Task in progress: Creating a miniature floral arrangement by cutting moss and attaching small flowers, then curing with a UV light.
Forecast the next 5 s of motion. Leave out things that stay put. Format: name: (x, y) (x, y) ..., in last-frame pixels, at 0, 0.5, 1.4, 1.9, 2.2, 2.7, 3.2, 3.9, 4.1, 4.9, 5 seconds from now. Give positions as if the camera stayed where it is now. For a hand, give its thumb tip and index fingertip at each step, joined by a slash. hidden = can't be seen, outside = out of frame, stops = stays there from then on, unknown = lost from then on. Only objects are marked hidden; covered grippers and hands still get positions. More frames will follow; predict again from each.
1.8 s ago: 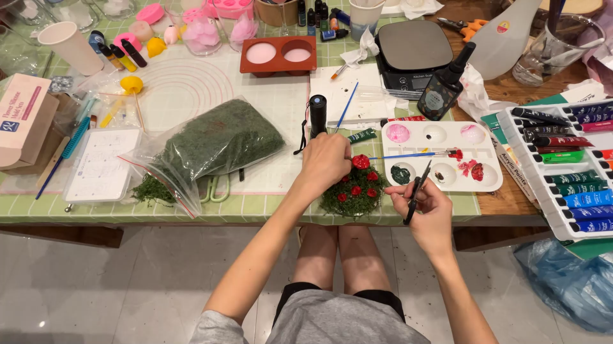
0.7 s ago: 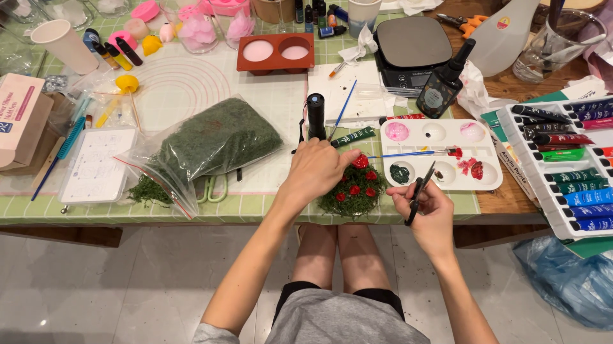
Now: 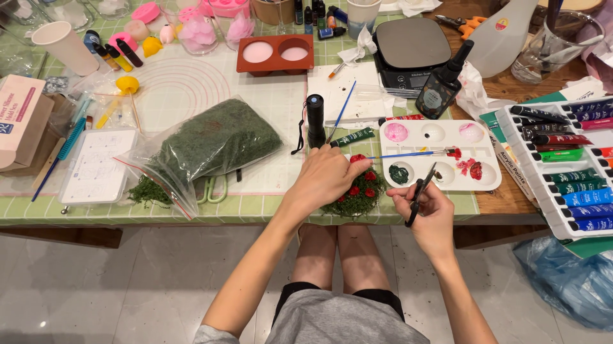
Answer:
black-handled scissors: (420, 190) (420, 191) (423, 186) (424, 180) (426, 175) (439, 173) (435, 173) (416, 172) (414, 172) (424, 180) (423, 180)
left hand: (369, 163)/(339, 175) (367, 160)/(340, 169) (367, 172)/(344, 177) (368, 174)/(355, 177) (355, 161)/(347, 168) (359, 164)/(350, 170) (363, 167)/(354, 173) (352, 167)/(349, 172) (354, 168)/(351, 172) (348, 163)/(343, 171) (346, 164)/(343, 168)
right hand: (396, 198)/(409, 199) (396, 198)/(409, 199) (394, 192)/(406, 193) (395, 184)/(405, 185) (394, 177)/(406, 178) (406, 173)/(411, 168) (401, 179)/(404, 166) (383, 181)/(391, 160) (380, 182)/(388, 162) (389, 187)/(397, 169) (389, 186)/(396, 168)

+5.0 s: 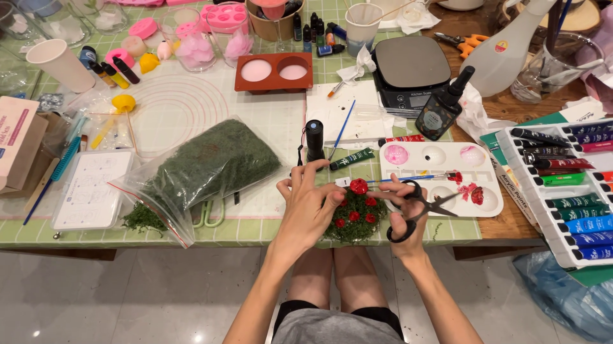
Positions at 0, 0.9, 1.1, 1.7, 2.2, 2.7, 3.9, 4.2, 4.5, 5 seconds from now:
black-handled scissors: (426, 207) (437, 223) (461, 224) (192, 245) (136, 234) (132, 235) (129, 250) (167, 233) (304, 203) (388, 167)
small tuft of green moss: hidden hidden hidden hidden hidden hidden (71, 233) (108, 225) (251, 202) (343, 179)
left hand: (347, 194)/(343, 194) (316, 203)/(327, 191) (183, 213)/(186, 196) (126, 214)/(107, 210) (119, 214)/(123, 217) (113, 215)/(119, 219) (70, 231)/(72, 229) (94, 227)/(96, 223) (239, 206)/(235, 204) (338, 187)/(337, 180)
right hand: (392, 214)/(398, 193) (400, 228)/(409, 209) (436, 222)/(434, 207) (193, 254)/(196, 276) (141, 224)/(152, 267) (132, 232)/(161, 253) (165, 220)/(153, 288) (181, 231)/(183, 266) (264, 224)/(265, 202) (350, 184)/(347, 182)

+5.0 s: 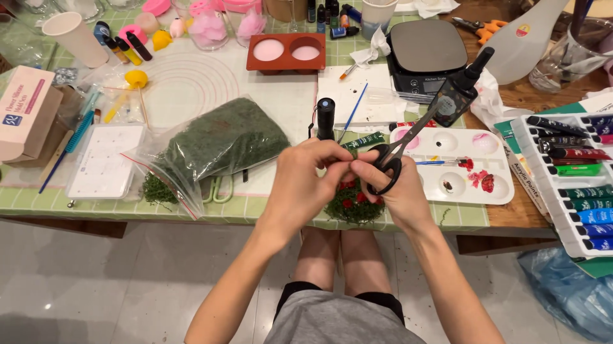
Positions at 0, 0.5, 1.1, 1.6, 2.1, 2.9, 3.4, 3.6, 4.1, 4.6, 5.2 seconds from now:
black-handled scissors: (397, 148) (372, 140) (491, 188) (487, 193) (489, 191) (486, 192) stops
left hand: (346, 166)/(345, 159) (326, 166)/(326, 154) (329, 171)/(330, 164) (332, 175)/(328, 172) (327, 163)/(334, 176) (310, 161)/(317, 179) (312, 156)/(335, 178) (315, 155)/(336, 180) (299, 152)/(328, 174) (307, 175)/(321, 179) (323, 206)/(329, 190)
right hand: (358, 164)/(354, 162) (337, 156)/(331, 168) (452, 180)/(443, 180) (449, 188)/(439, 190) (451, 187)/(439, 189) (448, 188)/(437, 190) stops

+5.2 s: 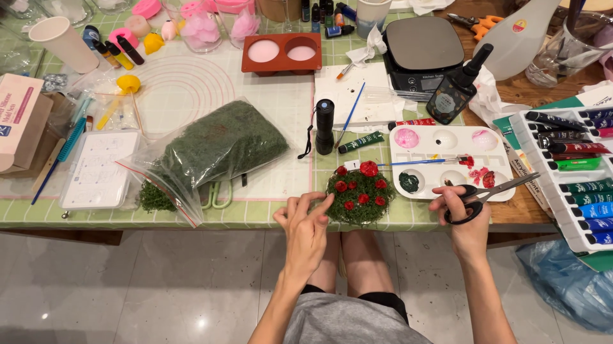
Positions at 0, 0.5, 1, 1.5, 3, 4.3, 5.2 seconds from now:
black-handled scissors: (487, 193) (487, 193) (487, 193) (486, 192) (217, 238) (162, 235) (152, 229)
left hand: (326, 213)/(332, 196) (327, 217)/(338, 206) (336, 228)/(335, 206) (342, 235)/(342, 213) (149, 202)/(141, 201) (132, 207)/(126, 207) (128, 212)/(129, 215)
right hand: (448, 190)/(438, 192) (448, 191)/(437, 192) (448, 190)/(438, 191) (447, 190)/(437, 191) (216, 253)/(231, 269) (168, 226)/(179, 270) (155, 219)/(175, 254)

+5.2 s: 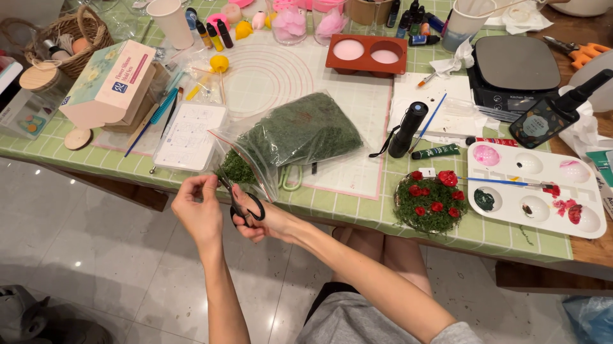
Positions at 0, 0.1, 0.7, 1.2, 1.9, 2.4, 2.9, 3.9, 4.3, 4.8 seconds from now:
black-handled scissors: (233, 195) (236, 196) (237, 193) (238, 190) (556, 242) (588, 219) (593, 220) stops
left hand: (211, 176)/(211, 179) (210, 176)/(212, 179) (220, 178)/(213, 171) (211, 181)/(211, 181) (414, 208)/(422, 206) (426, 227)/(455, 210) (437, 222)/(443, 210) (448, 234)/(440, 214) (455, 241)/(443, 216) (453, 248)/(436, 218)
right hand: (240, 186)/(245, 222) (238, 190)/(250, 221) (238, 189)/(254, 216) (238, 190)/(255, 216) (588, 282)/(531, 274) outside/(560, 248) outside/(560, 248) stops

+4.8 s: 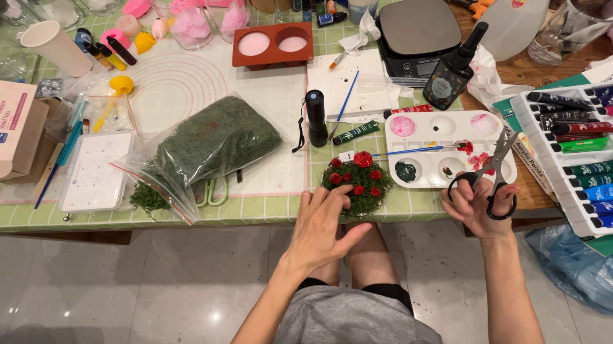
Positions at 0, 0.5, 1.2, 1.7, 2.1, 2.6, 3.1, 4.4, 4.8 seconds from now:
black-handled scissors: (493, 167) (494, 166) (493, 166) (493, 165) (493, 165) (493, 164) (492, 163) (402, 202) (405, 203)
left hand: (367, 228)/(347, 202) (364, 229)/(343, 217) (360, 241)/(340, 235) (360, 240)/(343, 231) (363, 235)/(346, 227) (371, 250)/(351, 241) (374, 242)/(355, 231) (358, 250)/(342, 235) (354, 248)/(341, 235)
right hand: (520, 190)/(474, 200) (523, 187)/(476, 199) (521, 189)/(474, 199) (520, 188)/(475, 199) (519, 188)/(474, 198) (520, 185)/(474, 198) (518, 186)/(473, 198) (374, 208)/(395, 203) (380, 205)/(397, 200)

